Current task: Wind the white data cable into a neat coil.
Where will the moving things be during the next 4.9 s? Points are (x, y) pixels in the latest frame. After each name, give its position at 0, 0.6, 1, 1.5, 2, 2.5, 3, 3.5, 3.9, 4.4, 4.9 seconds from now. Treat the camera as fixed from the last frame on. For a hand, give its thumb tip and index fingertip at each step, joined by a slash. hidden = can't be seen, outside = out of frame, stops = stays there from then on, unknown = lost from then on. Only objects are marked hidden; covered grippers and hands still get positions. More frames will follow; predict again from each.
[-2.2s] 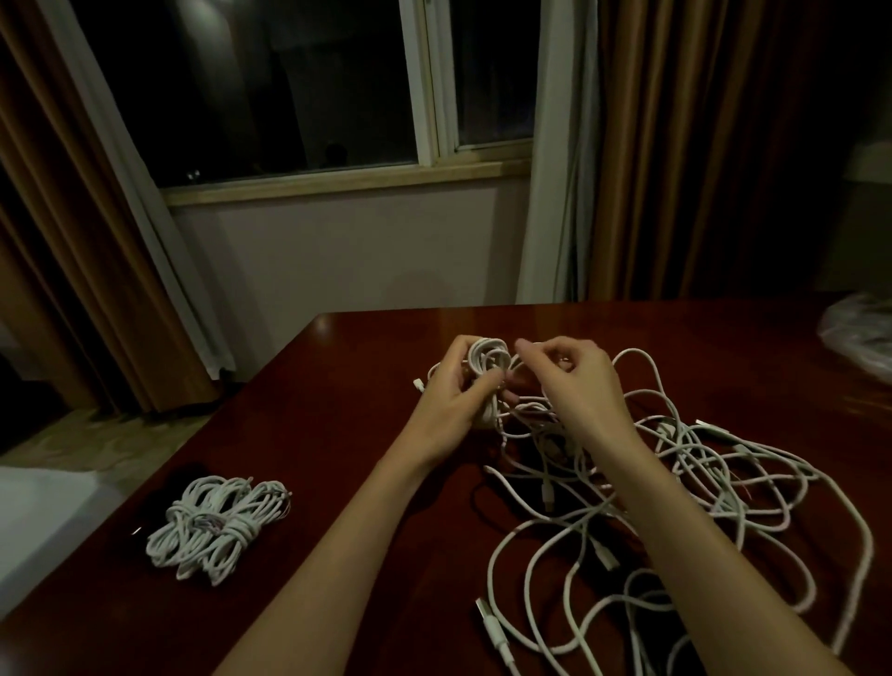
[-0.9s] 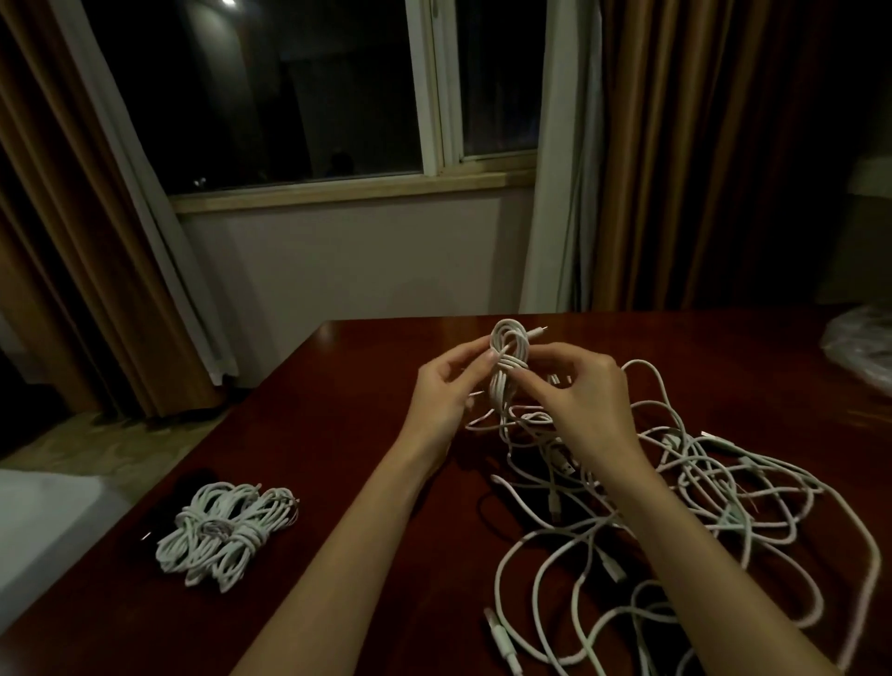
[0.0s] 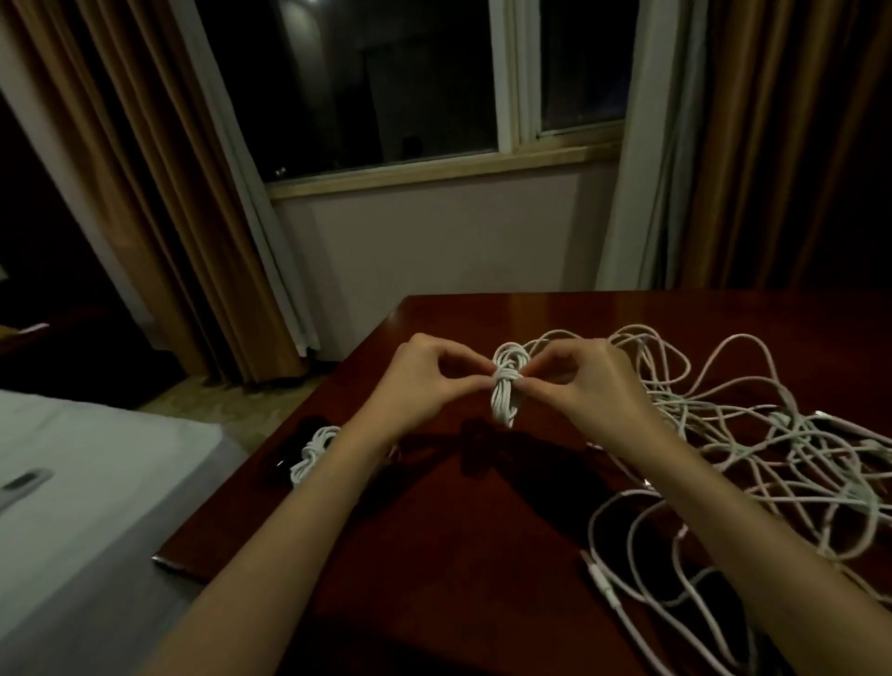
coiled white data cable: (507, 381) (375, 483) (385, 473) stops
long white data cable: hidden hidden hidden (597, 381) (578, 361) (558, 350) (538, 342) (538, 362) (528, 363) (517, 349) (576, 342)
left hand: (497, 380)/(498, 367) (385, 463)/(387, 455) (428, 415)/(438, 408) (577, 398)/(575, 381) (565, 360)/(584, 359) (542, 299)/(556, 312) (560, 312)/(593, 353) (502, 307)/(522, 336) (477, 300)/(493, 326) (518, 307)/(533, 331) (609, 363)/(609, 377)
right hand: (510, 378)/(517, 374) (376, 464)/(400, 458) (420, 416)/(434, 402) (613, 368)/(604, 363) (570, 348)/(558, 329) (571, 360)/(576, 392) (569, 362)/(574, 379) (563, 385)/(579, 386) (515, 409)/(525, 412) (606, 336)/(608, 343) (614, 321)/(602, 317)

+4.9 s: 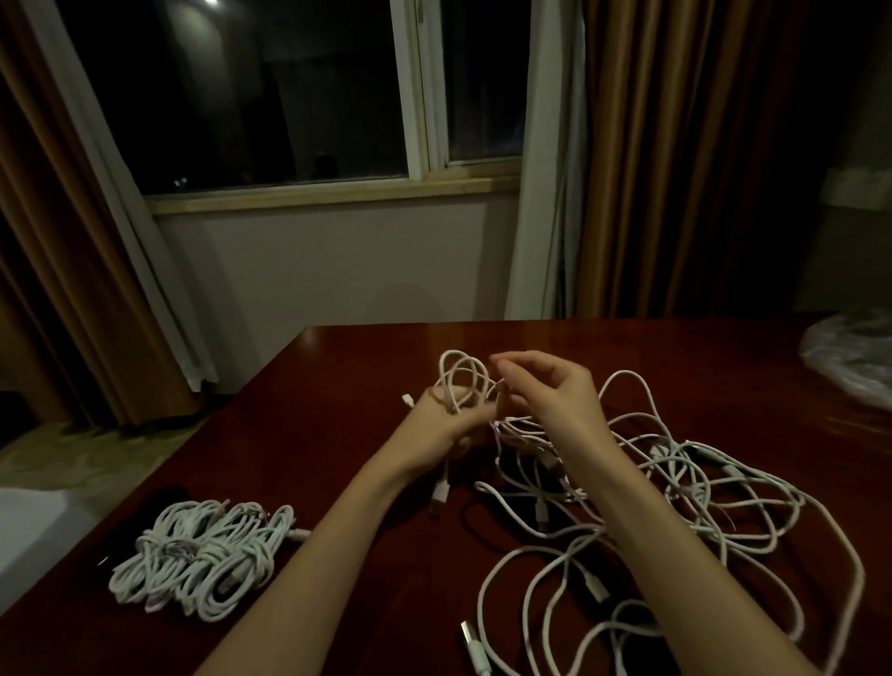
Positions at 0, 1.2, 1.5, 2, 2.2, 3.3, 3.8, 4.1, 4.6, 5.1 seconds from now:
long white data cable: (466, 387) (398, 376) (444, 375) (399, 382) (459, 391) (466, 379) (385, 374) (423, 385) (424, 380) (443, 388)
left hand: (500, 407)/(500, 424) (416, 352)/(405, 371) (465, 361)/(470, 373) (409, 350)/(420, 360) (485, 379)/(480, 405) (496, 393)/(501, 386) (398, 350)/(398, 357) (463, 374)/(455, 372) (454, 358)/(447, 362) (476, 379)/(472, 382)
right hand: (501, 364)/(489, 361) (488, 398)/(480, 394) (471, 394)/(473, 383) (475, 419)/(479, 434) (482, 394)/(484, 404) (505, 355)/(497, 343) (485, 446)/(479, 454) (506, 378)/(501, 391) (482, 393)/(477, 386) (510, 365)/(516, 358)

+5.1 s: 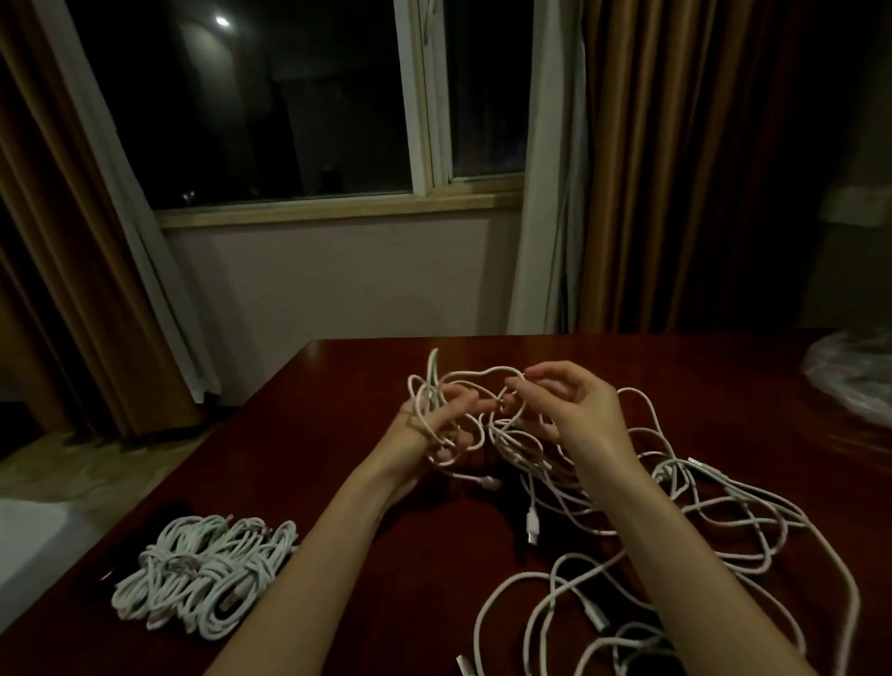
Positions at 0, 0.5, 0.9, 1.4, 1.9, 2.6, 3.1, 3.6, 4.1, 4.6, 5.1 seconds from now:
long white data cable: (446, 404) (455, 407) (405, 394) (403, 394) (390, 389) (475, 406) (407, 385) (404, 389) (437, 374) (461, 388) (480, 416)
left hand: (479, 395)/(475, 398) (487, 394)/(492, 402) (421, 367)/(434, 389) (415, 362)/(419, 364) (400, 355)/(402, 356) (507, 409)/(510, 394) (433, 355)/(439, 356) (429, 366)/(425, 356) (416, 382)/(439, 356) (441, 375)/(435, 351) (455, 368)/(448, 347)
right hand: (513, 382)/(519, 374) (480, 400)/(473, 398) (477, 423)/(463, 443) (455, 458)/(458, 443) (457, 482)/(450, 489) (520, 363)/(515, 356) (469, 434)/(462, 428) (536, 366)/(525, 365) (503, 401)/(536, 357) (474, 402)/(473, 404) (501, 375)/(494, 371)

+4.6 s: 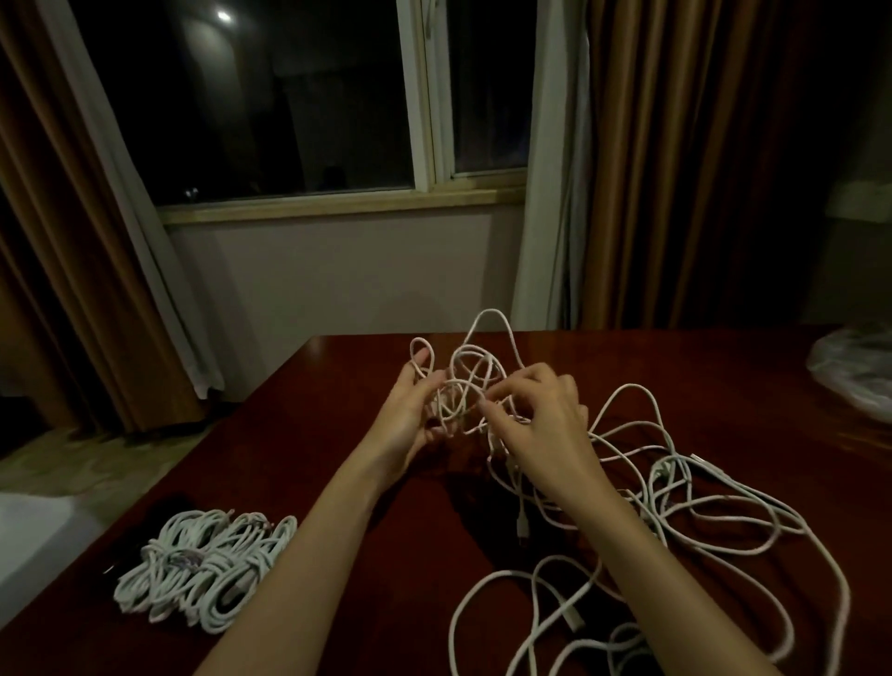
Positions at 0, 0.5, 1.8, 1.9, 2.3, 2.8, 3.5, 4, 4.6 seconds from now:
long white data cable: (463, 383) (481, 412) (481, 443) (482, 443) (435, 424) (426, 424) (463, 451) (459, 454) (465, 426)
left hand: (442, 371)/(437, 347) (456, 363)/(449, 342) (490, 367)/(516, 385) (495, 366)/(509, 388) (390, 347)/(396, 372) (422, 354)/(428, 380) (487, 377)/(515, 423) (494, 381)/(528, 421) (469, 372)/(499, 410)
right hand: (476, 397)/(474, 399) (503, 371)/(496, 367) (483, 385)/(472, 365) (485, 383)/(484, 363) (452, 415)/(445, 447) (462, 431)/(447, 431) (452, 435)/(465, 436) (479, 405)/(473, 396) (483, 419)/(485, 400)

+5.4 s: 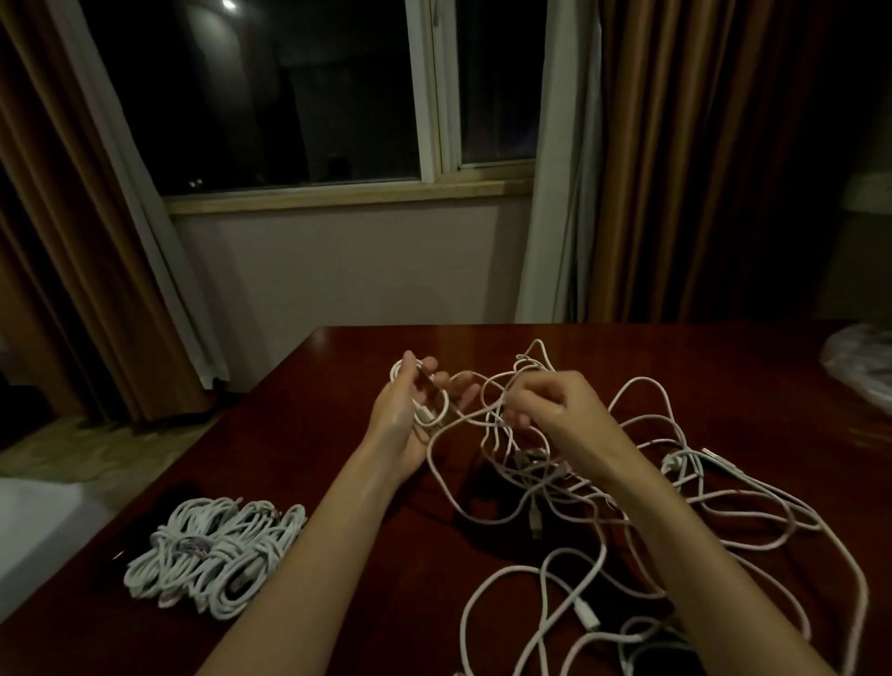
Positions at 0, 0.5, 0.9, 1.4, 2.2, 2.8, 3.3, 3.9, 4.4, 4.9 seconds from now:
long white data cable: (429, 401) (416, 404) (416, 405) (467, 412) (483, 414) (462, 407) (438, 413) (404, 407) (469, 410) (476, 427)
left hand: (413, 350)/(438, 369) (410, 332)/(422, 371) (399, 337)/(415, 376) (481, 357)/(475, 411) (532, 427)/(539, 438) (460, 357)/(501, 401) (418, 355)/(433, 389) (384, 344)/(401, 392) (483, 365)/(517, 413) (492, 366)/(490, 449)
right hand: (498, 386)/(506, 425) (459, 477)/(458, 447) (471, 430)/(465, 421) (453, 423)/(453, 455) (487, 381)/(487, 385) (502, 377)/(500, 378) (466, 424)/(454, 401) (452, 456)/(444, 445) (446, 447)/(441, 427) (484, 386)/(483, 382)

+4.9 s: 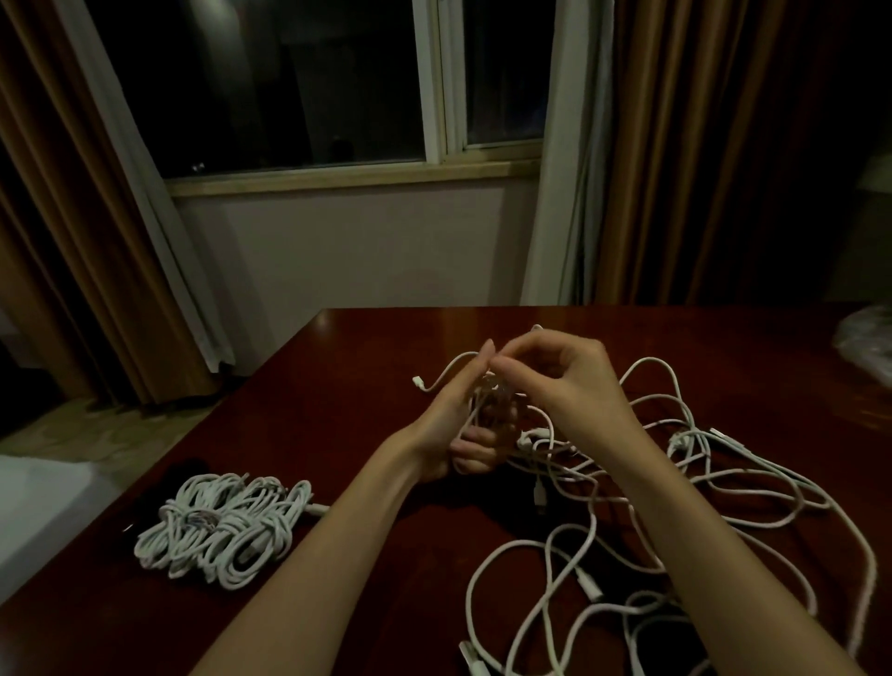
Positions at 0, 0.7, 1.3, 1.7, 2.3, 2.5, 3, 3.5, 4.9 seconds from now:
long white data cable: (482, 404) (458, 383) (441, 388) (430, 385) (475, 400) (486, 394) (463, 381) (459, 390) (419, 384)
left hand: (499, 343)/(496, 425) (453, 325)/(520, 343) (414, 320)/(436, 358) (421, 317)/(433, 370) (493, 341)/(508, 413) (503, 346)/(498, 423) (468, 328)/(498, 384) (447, 324)/(474, 363) (407, 320)/(420, 363)
right hand: (490, 363)/(489, 359) (509, 354)/(503, 357) (479, 395)/(474, 399) (457, 434)/(453, 432) (480, 397)/(488, 382) (502, 363)/(503, 355) (506, 359)/(502, 358) (494, 373)/(489, 374) (447, 428)/(442, 418)

